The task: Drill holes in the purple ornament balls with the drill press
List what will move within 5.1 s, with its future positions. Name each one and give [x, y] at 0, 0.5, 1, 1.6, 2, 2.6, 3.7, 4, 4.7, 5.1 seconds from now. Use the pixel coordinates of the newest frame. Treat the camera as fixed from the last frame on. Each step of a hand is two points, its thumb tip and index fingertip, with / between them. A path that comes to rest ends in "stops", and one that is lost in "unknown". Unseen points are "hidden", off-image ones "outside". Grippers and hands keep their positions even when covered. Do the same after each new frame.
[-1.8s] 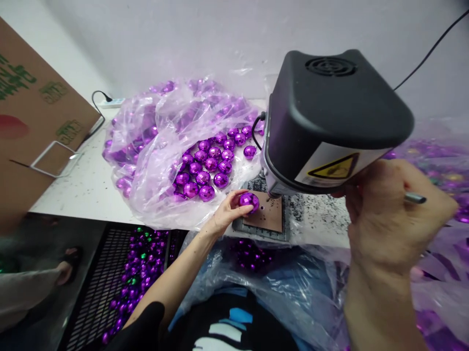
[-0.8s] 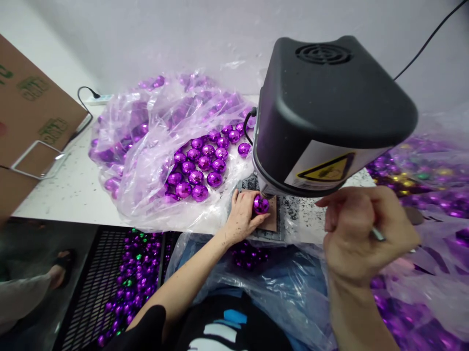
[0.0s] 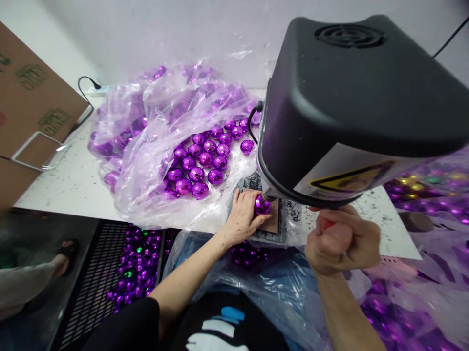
drill press feed lever with red knob: [328, 226] [390, 184] [384, 192] [391, 183] [384, 191] [340, 225] [383, 194] [384, 193] [386, 191] [388, 190]
purple ornament ball: [215, 176] [215, 176] [216, 177] [257, 202] [259, 203] [262, 204] [258, 209] [241, 254] hidden hidden
purple ornament ball: [200, 191] [200, 191] [200, 191] [200, 191] [200, 191] [200, 191] [200, 191] [200, 191] [232, 198] [247, 204]
left hand: [269, 214]/[263, 196] [264, 223]/[258, 200] [219, 183]/[221, 171] [265, 211]/[260, 191] [267, 213]/[261, 196] [268, 213]/[262, 196] [265, 221]/[259, 200] [242, 238]/[238, 205] [226, 190]/[238, 188] [249, 204]/[248, 191]
right hand: [319, 221]/[312, 212] [405, 149]/[363, 173] [402, 157]/[363, 185] [401, 142]/[359, 179] [399, 160]/[354, 188] [341, 216]/[328, 208] [404, 161]/[360, 187] unknown

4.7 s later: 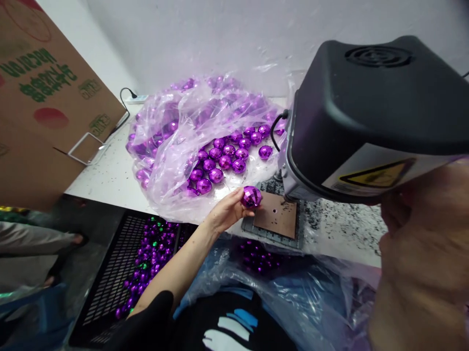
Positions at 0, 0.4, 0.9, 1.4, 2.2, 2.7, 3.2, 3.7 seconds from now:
drill press feed lever with red knob: [419, 194] [420, 193] [418, 192] [416, 193] [432, 165] [438, 162] [440, 161] [398, 213]
purple ornament ball: [251, 198] [266, 205] [269, 208] [280, 207] [272, 200] [274, 203] [280, 209] [280, 207]
left hand: [247, 189]/[256, 189] [268, 206]/[266, 193] [277, 220]/[269, 197] [286, 218]/[280, 196] [275, 206]/[270, 190] [277, 207]/[272, 195] [285, 217]/[279, 201] [286, 215]/[280, 200]

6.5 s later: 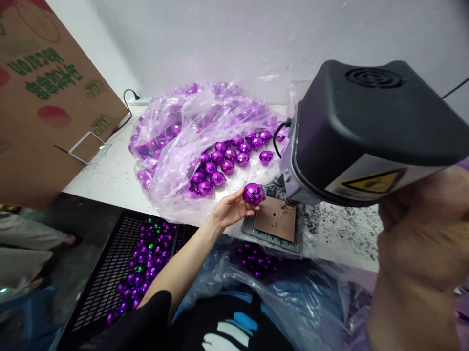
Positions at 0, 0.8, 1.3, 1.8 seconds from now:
drill press feed lever with red knob: [407, 198] [414, 194] [418, 185] [421, 177]
purple ornament ball: [254, 194] [275, 210] [276, 208] [274, 205]
left hand: [246, 186]/[261, 189] [280, 218]/[276, 200] [281, 210]/[276, 199] [276, 208]/[272, 198]
right hand: [432, 168]/[381, 182] [445, 159]/[383, 185] [449, 145]/[388, 175] [460, 141]/[385, 177]

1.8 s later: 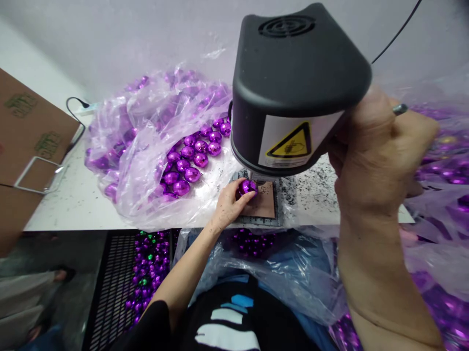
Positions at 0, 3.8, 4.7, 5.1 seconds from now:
drill press feed lever with red knob: [350, 132] hidden [340, 163] [340, 162]
purple ornament ball: hidden hidden [214, 164] [228, 184]
left hand: [253, 191]/[249, 183] [213, 161]/[208, 155] [206, 155]/[222, 158] [219, 183]/[229, 171]

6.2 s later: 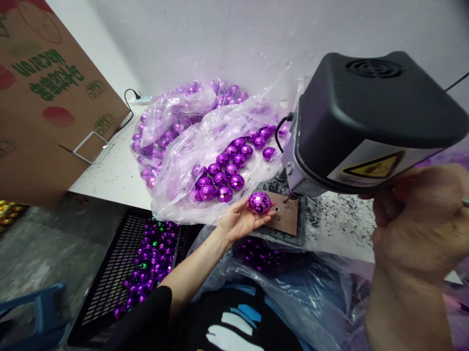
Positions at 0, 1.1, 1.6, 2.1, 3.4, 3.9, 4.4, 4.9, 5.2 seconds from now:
drill press feed lever with red knob: [403, 189] [419, 174] [424, 158] [426, 165] [360, 224] [406, 191] stops
purple ornament ball: [259, 203] [273, 205] [286, 204] [287, 203] [284, 202] [283, 205] [248, 254] hidden hidden
purple ornament ball: [236, 182] [236, 182] [236, 182] [236, 182] [236, 182] [236, 182] [238, 181] [261, 199] [268, 204]
left hand: [251, 195]/[266, 197] [274, 214]/[271, 194] [283, 216]/[283, 197] [289, 214]/[284, 197] [288, 215]/[284, 198] [287, 216]/[282, 199] [247, 188]/[243, 176] [262, 204]/[266, 187] [275, 210]/[270, 191]
right hand: [430, 166]/[387, 181] [435, 130]/[397, 164] [442, 104]/[418, 145] [459, 109]/[382, 146] [359, 224]/[349, 213] [428, 172]/[382, 189] [422, 169]/[381, 186] [426, 167]/[383, 186] [429, 164]/[380, 185]

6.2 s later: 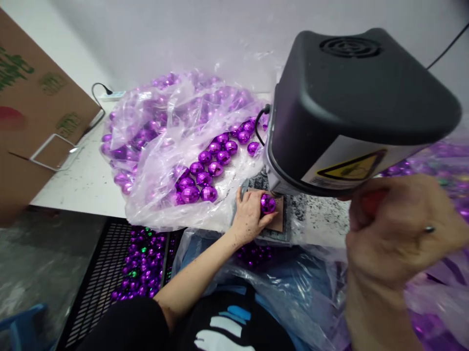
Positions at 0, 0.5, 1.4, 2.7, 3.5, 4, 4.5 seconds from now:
drill press feed lever with red knob: [374, 202] [365, 212] [342, 222] hidden [403, 165] [406, 152] [410, 153]
purple ornament ball: [215, 169] [215, 169] [215, 169] [214, 171] [253, 206] [265, 203] [256, 197]
left hand: [275, 211]/[268, 195] [274, 212]/[268, 195] [273, 211]/[268, 196] [225, 168]/[216, 163] [259, 217]/[254, 192] [270, 212]/[265, 191] [260, 203]/[255, 187]
right hand: [398, 181]/[353, 190] [379, 202]/[347, 200] [346, 223]/[333, 208] unknown

